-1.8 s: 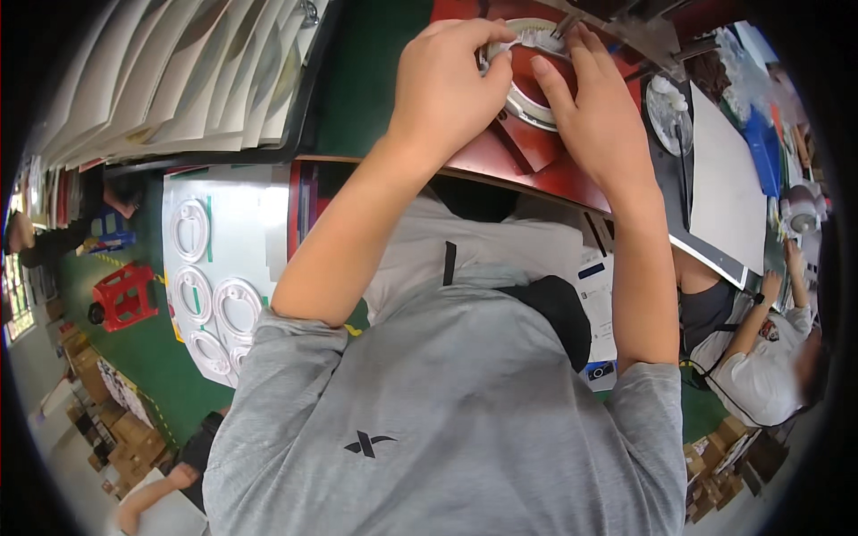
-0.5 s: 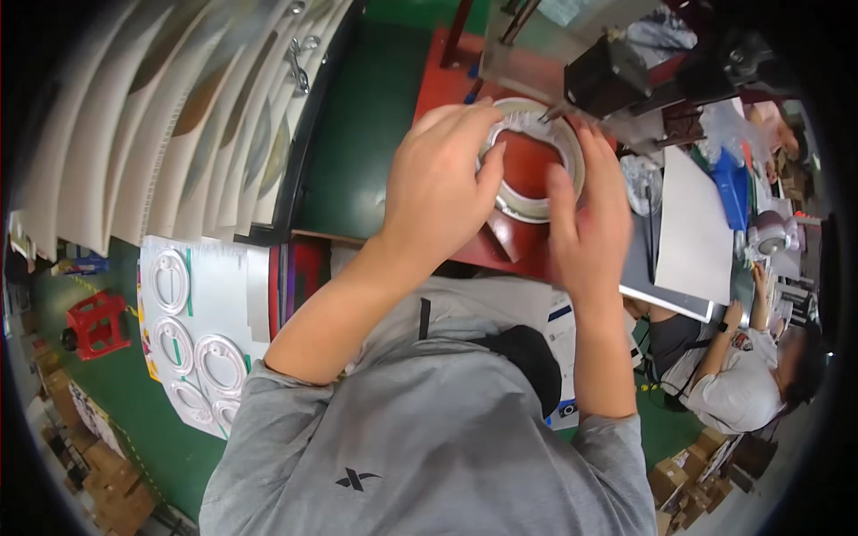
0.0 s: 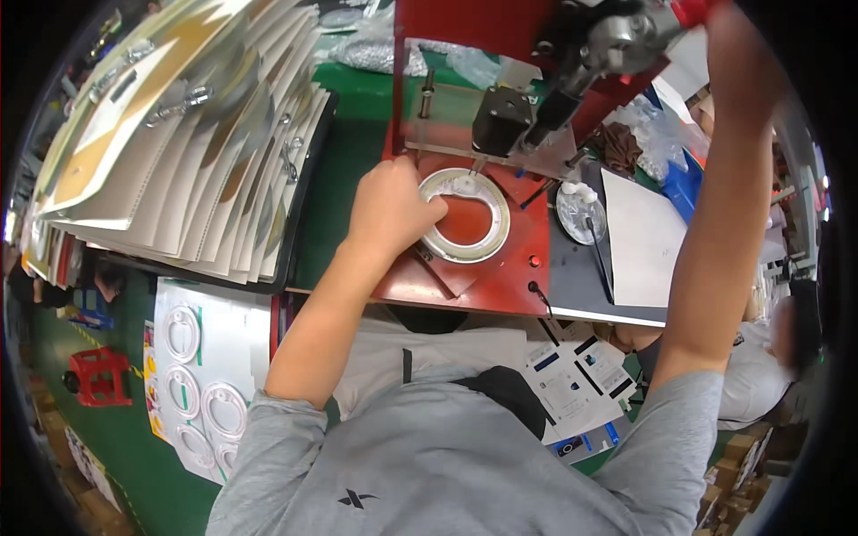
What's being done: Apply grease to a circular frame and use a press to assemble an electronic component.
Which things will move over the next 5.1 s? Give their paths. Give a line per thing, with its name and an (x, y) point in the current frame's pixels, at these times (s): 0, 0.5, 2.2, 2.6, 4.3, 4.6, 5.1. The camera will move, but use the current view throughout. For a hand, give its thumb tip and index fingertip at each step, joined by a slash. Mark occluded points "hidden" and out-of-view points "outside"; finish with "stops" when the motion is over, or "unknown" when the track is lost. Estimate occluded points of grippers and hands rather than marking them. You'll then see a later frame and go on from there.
white ring housing with fitted gear ring: (463, 216) (461, 276) hidden hidden hidden hidden hidden
white plastic ring housing: hidden hidden (388, 253) (457, 209) (462, 215) stops
translucent toothed ring with grey band: hidden hidden hidden hidden hidden (478, 310) (496, 317)
left hand: (429, 202)/(408, 186) (456, 328)/(444, 294) (377, 292)/(378, 259) (481, 270)/(487, 246) unknown

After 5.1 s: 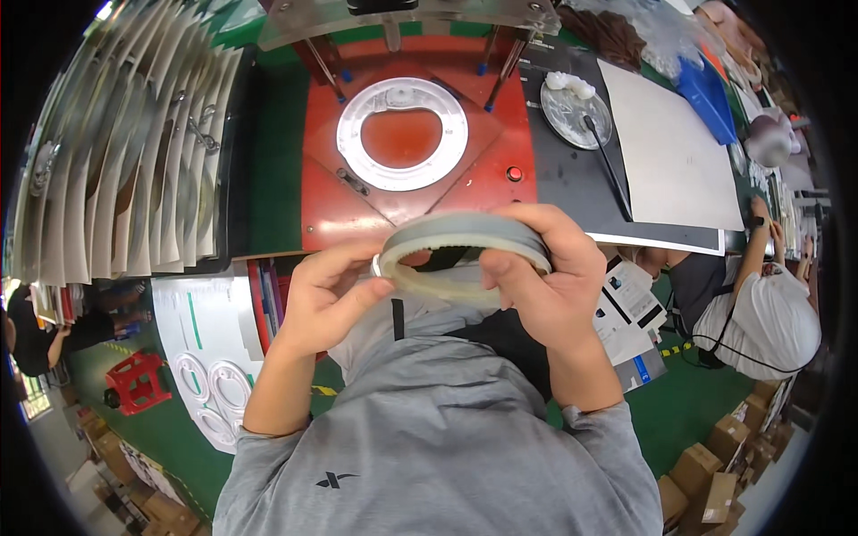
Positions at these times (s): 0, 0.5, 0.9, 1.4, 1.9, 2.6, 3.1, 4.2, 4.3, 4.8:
translucent toothed ring with grey band: (463, 259) (398, 218) (430, 221) (466, 252) (471, 237) (449, 255) (430, 256) (472, 303) (460, 305) (469, 321)
black grease brush: (607, 166) (607, 166) (607, 166) (607, 166) (604, 150) (613, 148) (603, 157) (490, 236) (475, 232) (561, 334)
left hand: (387, 286)/(400, 246) (334, 238)/(368, 218) (356, 240)/(393, 224) (392, 280)/(403, 247) (404, 273)/(402, 228) (379, 272)/(378, 235) (358, 257)/(360, 223) (378, 251)/(395, 217) (370, 254)/(378, 219) (410, 307)/(428, 281)
right hand: (474, 259)/(482, 212) (518, 244)/(448, 190) (485, 257)/(453, 225) (513, 220)/(508, 244) (610, 181)/(602, 173) (631, 166)/(633, 164) (623, 176)/(622, 172) (565, 255)/(554, 228) (557, 255)/(544, 225) (642, 349)/(626, 308)

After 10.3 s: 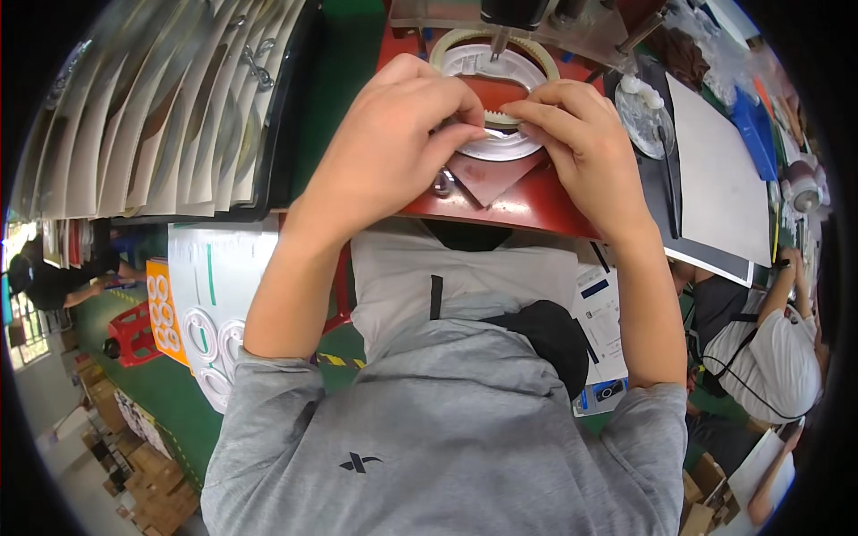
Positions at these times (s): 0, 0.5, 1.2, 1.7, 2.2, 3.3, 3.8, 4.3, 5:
white plastic ring housing: (491, 105) (491, 105) (491, 105) (491, 105) (491, 105) (484, 110) (489, 103) (482, 104) (592, 221)
translucent toothed ring with grey band: (493, 78) (493, 80) (496, 80) (496, 95) (486, 100) (484, 105) (490, 101) (482, 102) (589, 223)
left hand: (468, 132)/(469, 118) (442, 140)/(445, 129) (440, 173)/(459, 135) (440, 187)/(455, 138) (434, 131)/(424, 104) (440, 85)/(441, 66) (445, 85)/(432, 58) (442, 90)/(419, 79) (539, 307)/(545, 260)
right hand: (529, 127)/(517, 110) (522, 134)/(506, 113) (522, 138)/(512, 116) (506, 154)/(497, 131) (494, 155)/(484, 134) (501, 96)/(532, 53) (622, 93)/(679, 48) unknown

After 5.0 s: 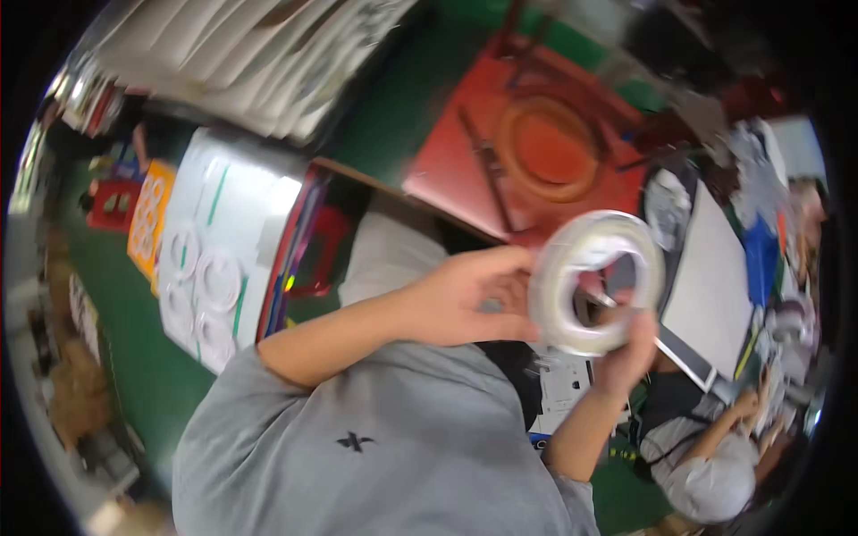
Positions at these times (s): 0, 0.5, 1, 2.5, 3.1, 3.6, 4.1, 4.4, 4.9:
white plastic ring housing: (598, 283) (680, 304) (717, 315) (723, 330) (723, 330) (723, 330) hidden hidden hidden
translucent toothed ring with grey band: (595, 283) (680, 304) (717, 315) (723, 330) (723, 330) (723, 330) hidden hidden hidden
white plastic ring housing: hidden (223, 268) (256, 267) (554, 148) stops
translucent toothed ring with grey band: hidden hidden hidden hidden hidden (404, 262) (479, 295) (514, 306) (508, 308)
left hand: (534, 336)/(552, 298) (232, 256)/(216, 257) (232, 260)/(243, 256) unknown
right hand: (635, 314)/(620, 295) (727, 332)/(733, 330) (731, 332)/(723, 326) (486, 270)/(491, 233) (443, 338)/(441, 315) (378, 357)/(389, 296) (545, 318)/(516, 327) (596, 323)/(556, 318) (579, 347)/(513, 326)

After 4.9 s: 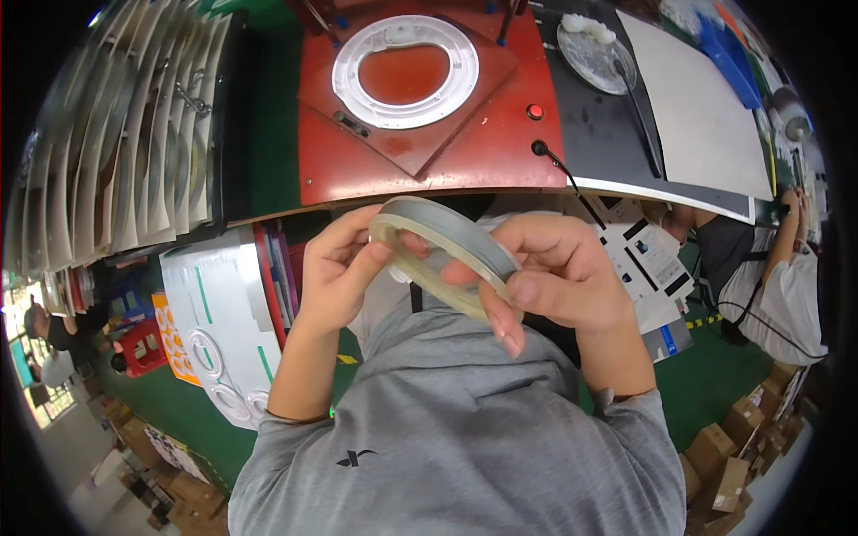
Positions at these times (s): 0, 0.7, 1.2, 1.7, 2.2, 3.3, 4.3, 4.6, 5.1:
translucent toothed ring with grey band: (446, 259) (483, 233) (516, 250) (499, 213) (458, 228) (425, 231) (511, 256) (473, 297) (460, 300)
black grease brush: (641, 118) (641, 118) (641, 118) (641, 118) (645, 83) (642, 78) (579, 183) (483, 195) (567, 267)
left hand: (389, 247)/(399, 209) (395, 247)/(410, 207) (430, 286)/(438, 238) (430, 250)/(426, 204) (397, 252)/(389, 210) (343, 230)/(343, 194) (388, 218)/(411, 172) (363, 239)/(364, 191) (371, 271)/(381, 235)
right hand: (525, 267)/(449, 278) (549, 170)/(533, 251) (596, 233)/(578, 280) (636, 131)/(598, 142) (654, 103)/(659, 106) (656, 93)/(658, 90) (632, 217)/(624, 183) (577, 222)/(570, 187) (662, 315)/(649, 264)

